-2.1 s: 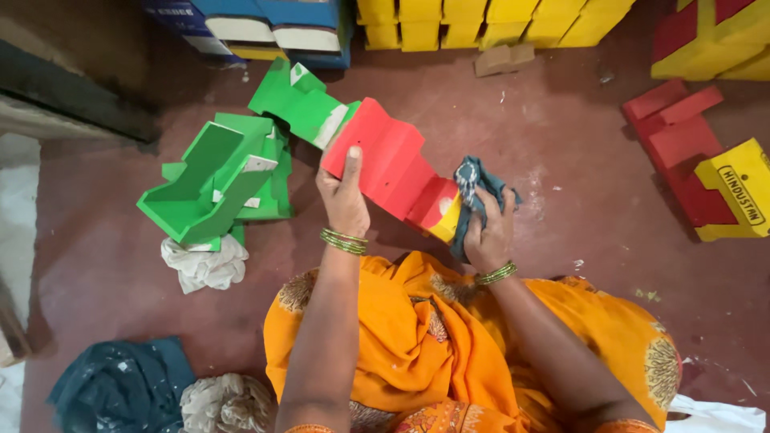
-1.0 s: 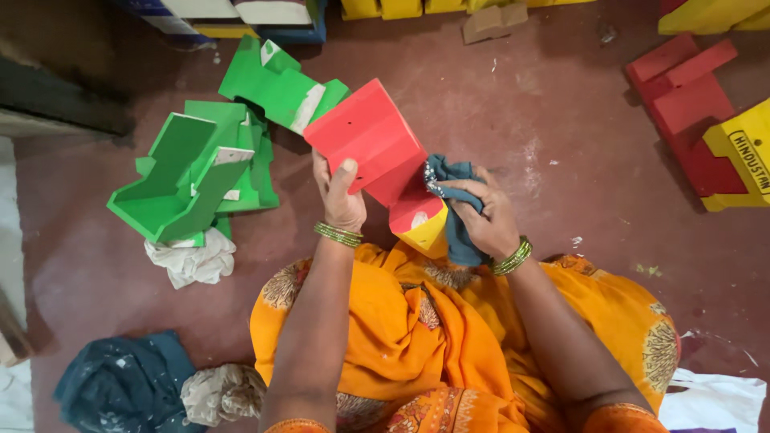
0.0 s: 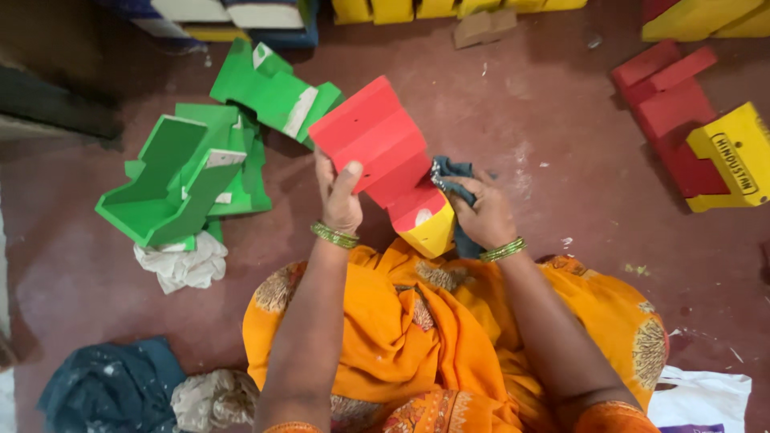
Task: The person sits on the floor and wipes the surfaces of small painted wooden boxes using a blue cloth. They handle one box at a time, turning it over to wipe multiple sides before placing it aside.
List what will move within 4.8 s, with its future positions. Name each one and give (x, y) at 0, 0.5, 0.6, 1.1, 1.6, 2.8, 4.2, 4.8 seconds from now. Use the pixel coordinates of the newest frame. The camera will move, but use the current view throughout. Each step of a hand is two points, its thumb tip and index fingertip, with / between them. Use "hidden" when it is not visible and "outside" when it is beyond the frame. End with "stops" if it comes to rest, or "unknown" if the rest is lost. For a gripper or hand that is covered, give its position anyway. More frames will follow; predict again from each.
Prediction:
blue cloth: (457, 186) (478, 169) (471, 151) (472, 150) (482, 142) (482, 146) (498, 143) (483, 167)
red and yellow wooden truck-shaped box: (389, 166) (406, 157) (405, 156) (410, 146) (409, 144) (411, 141) (423, 140) (431, 150)
left hand: (354, 167)/(332, 123) (383, 143)/(362, 111) (382, 134)/(361, 106) (396, 124)/(366, 105) (398, 121)/(365, 106) (402, 120)/(372, 104) (417, 124)/(382, 97) (421, 131)/(392, 97)
right hand: (451, 197)/(446, 183) (474, 179)/(470, 163) (471, 157)/(463, 138) (440, 169)/(429, 158) (422, 176)/(405, 162) (434, 153)/(420, 141) (425, 187)/(416, 169) (480, 154)/(472, 141)

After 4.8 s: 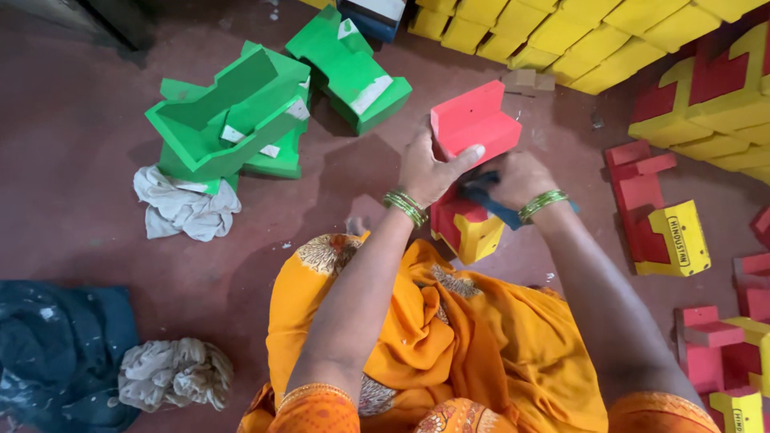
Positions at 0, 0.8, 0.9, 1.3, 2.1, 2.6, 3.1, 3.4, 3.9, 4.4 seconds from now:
blue cloth: (491, 198) (452, 235) (460, 256) (550, 236) (480, 255) (482, 206) (523, 217) (603, 314) (708, 382) (663, 259)
red and yellow wooden truck-shaped box: (472, 168) (448, 166) (448, 166) (446, 168) (452, 166) (454, 163) (512, 190) (581, 285) (689, 375) (689, 375)
left hand: (479, 149)/(454, 113) (433, 123)/(395, 127) (431, 122)/(394, 130) (428, 120)/(395, 126) (422, 123)/(390, 116) (423, 126)/(401, 103) (402, 137)/(380, 124) (416, 148)/(390, 125) (425, 161)/(403, 134) (424, 190)/(417, 165)
right hand: (492, 186)/(485, 174) (432, 252)/(421, 229) (442, 271)/(434, 250) (553, 237)/(555, 218) (470, 226)/(460, 214) (465, 227)/(497, 192) (502, 246)/(541, 194) (589, 339)/(616, 297) (690, 405)/(719, 380) (635, 267)/(696, 236)

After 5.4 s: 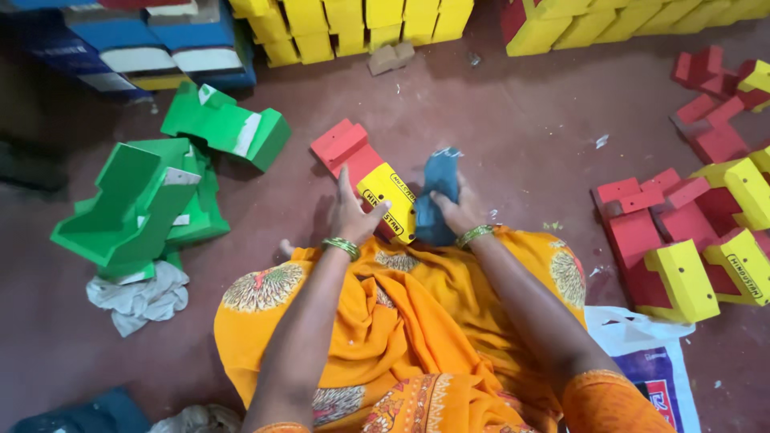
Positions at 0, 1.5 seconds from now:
red and yellow wooden box with Hindustan label: (367, 180) (332, 138)
left hand: (386, 207)/(339, 169) (358, 205)/(280, 164)
right hand: (430, 195)/(442, 172) (350, 233)/(346, 220)

